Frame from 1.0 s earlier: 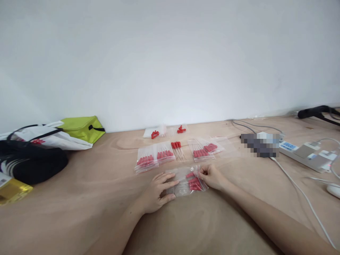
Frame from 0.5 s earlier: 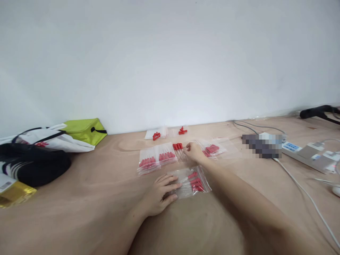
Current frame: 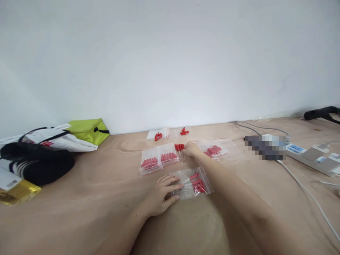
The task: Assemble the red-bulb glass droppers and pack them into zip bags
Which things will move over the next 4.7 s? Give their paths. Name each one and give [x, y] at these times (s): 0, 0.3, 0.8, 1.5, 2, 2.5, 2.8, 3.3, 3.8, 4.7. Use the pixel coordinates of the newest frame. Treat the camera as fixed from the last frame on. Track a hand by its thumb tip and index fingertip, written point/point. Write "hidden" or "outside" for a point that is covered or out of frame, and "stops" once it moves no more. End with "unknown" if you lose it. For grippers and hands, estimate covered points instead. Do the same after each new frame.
clear zip bag of droppers: [193, 183] [193, 183] [192, 182] [192, 182] [191, 182] [191, 183] [191, 183] [195, 182] [206, 150] [207, 150]
red-bulb glass dropper: [184, 148] [187, 146] [217, 162] [204, 171] [194, 178] hidden hidden hidden hidden hidden
left hand: [178, 198]/[184, 187] [178, 198]/[184, 187] [178, 197]/[184, 184] [178, 196]/[184, 182] [178, 196]/[184, 181] [177, 195]/[184, 184] [176, 195]/[184, 184] [176, 193]/[180, 176] [176, 195]/[180, 179] [177, 195]/[181, 185]
right hand: [184, 152]/[184, 150] [186, 148]/[187, 145] [216, 161]/[220, 152] [208, 168]/[207, 166] [198, 173]/[200, 174] [198, 178]/[201, 177] [201, 167]/[204, 175] [204, 172]/[208, 173] [212, 142]/[218, 148] unknown

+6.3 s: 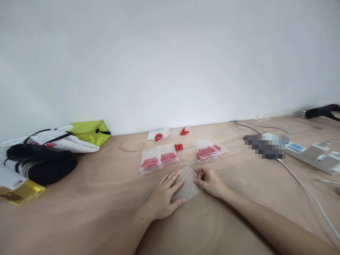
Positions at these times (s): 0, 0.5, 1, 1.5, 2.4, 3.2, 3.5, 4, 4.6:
clear zip bag: [184, 186] [186, 187] [186, 188] [184, 196] [183, 196] [183, 189] [183, 188] [184, 186] [185, 186]
left hand: [185, 201]/[185, 181] [183, 206]/[186, 182] [183, 206]/[186, 183] [182, 181]/[188, 170] [185, 180]/[189, 183] [180, 203]/[182, 180] [176, 201]/[179, 178] [175, 197]/[179, 181] [175, 198]/[178, 183]
right hand: [195, 181]/[195, 176] [195, 184]/[201, 185] [195, 183]/[195, 183] [197, 182]/[189, 176] [196, 189]/[197, 191] [196, 204]/[192, 194] [197, 202]/[186, 196] [197, 197]/[191, 193] [182, 152]/[181, 153]

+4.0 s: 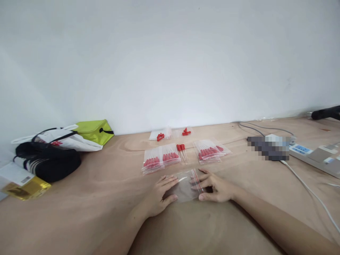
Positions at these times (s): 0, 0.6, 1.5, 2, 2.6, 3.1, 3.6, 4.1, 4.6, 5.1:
red-bulb glass dropper: [183, 152] [182, 151] [202, 171] [196, 176] [186, 185] stops
red-bulb glass dropper: [185, 152] [185, 152] [185, 152] [185, 152] [185, 152] [188, 150] [208, 151] [200, 171] [185, 182] [184, 178]
left hand: [176, 197]/[181, 181] [176, 198]/[180, 183] [175, 196]/[179, 180] [175, 196]/[178, 178] [173, 192]/[178, 181] [171, 193]/[176, 184] [172, 196]/[176, 181] [171, 196]/[175, 177] [171, 196]/[177, 181] [171, 196]/[178, 185]
right hand: [199, 198]/[193, 193] [184, 152]/[183, 153] [205, 170]/[204, 168] [202, 177]/[199, 175] [194, 186]/[187, 183] [192, 153]/[190, 151] [207, 148]/[211, 139] [206, 167]/[208, 165] [197, 173]/[200, 181] [184, 153]/[184, 147]

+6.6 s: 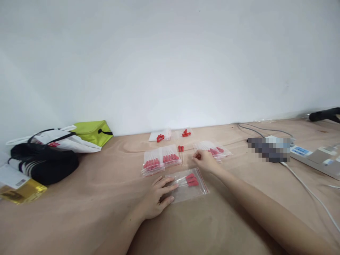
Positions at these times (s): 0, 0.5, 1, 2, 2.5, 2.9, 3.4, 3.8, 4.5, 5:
red-bulb glass dropper: [183, 153] [186, 149] [218, 165] [192, 182] hidden hidden hidden hidden hidden hidden
red-bulb glass dropper: [180, 153] [180, 153] [180, 153] [180, 153] [180, 153] [181, 150] [218, 165] [213, 169] [199, 180] [188, 184]
right hand: [194, 160]/[193, 160] [185, 150]/[186, 145] [216, 161]/[222, 156] [198, 179]/[201, 180] [192, 156]/[191, 157] [181, 150]/[182, 147] [217, 161]/[221, 154] [213, 166]/[216, 161] [202, 181]/[202, 177] [199, 182]/[196, 187]

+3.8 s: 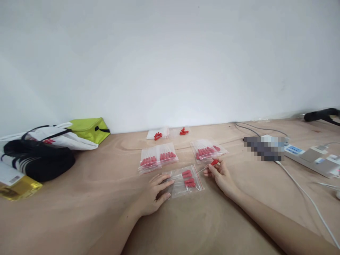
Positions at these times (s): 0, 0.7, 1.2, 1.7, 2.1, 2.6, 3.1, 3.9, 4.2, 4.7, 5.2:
clear zip bag: [184, 181] [183, 181] [183, 183] [184, 185] [183, 185] [186, 189] [182, 164] [179, 158] stops
red-bulb glass dropper: [209, 166] [195, 177] [184, 181] hidden hidden hidden hidden hidden hidden hidden hidden
stack of bagged droppers: [167, 154] [167, 154] [167, 154] [167, 154] [167, 154] [166, 151] [154, 152] [152, 156] stops
stack of bagged droppers: [149, 159] [149, 159] [149, 159] [149, 159] [149, 159] [149, 159] [134, 161] stops
left hand: [167, 194]/[175, 182] [168, 194]/[175, 182] [167, 193]/[175, 182] [169, 196]/[176, 182] [171, 195]/[177, 180] [179, 164]/[181, 157] [161, 163]/[164, 161] [177, 172]/[180, 166] [173, 170]/[178, 167] [172, 169]/[175, 168] [171, 167]/[174, 168]
right hand: [209, 164]/[213, 159] [198, 178]/[198, 175] [195, 179]/[192, 184] [198, 175]/[195, 177] [191, 178]/[191, 170] [191, 179]/[193, 178] [192, 165]/[193, 163] [191, 164]/[190, 165] stops

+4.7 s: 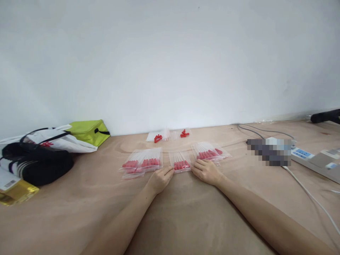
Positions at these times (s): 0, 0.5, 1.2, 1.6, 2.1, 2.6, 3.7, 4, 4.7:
clear zip bag of droppers: [206, 152] [206, 152] [206, 152] [206, 152] [206, 152] [206, 152] [199, 156] [197, 154] [197, 152]
left hand: [172, 173]/[176, 172] [172, 171]/[175, 171] [174, 171]/[177, 171] [173, 171]/[176, 172] [173, 169]/[172, 174] [161, 166]/[163, 161] [178, 171]/[181, 165] [177, 170]/[180, 169] [168, 169]/[170, 172]
right hand: [192, 169]/[193, 171] [192, 168]/[192, 170] [178, 171]/[179, 171] [184, 171]/[183, 170] [189, 166]/[191, 168] [193, 170]/[193, 165] [205, 169]/[203, 166] [187, 171]/[188, 170] [186, 167]/[187, 170]

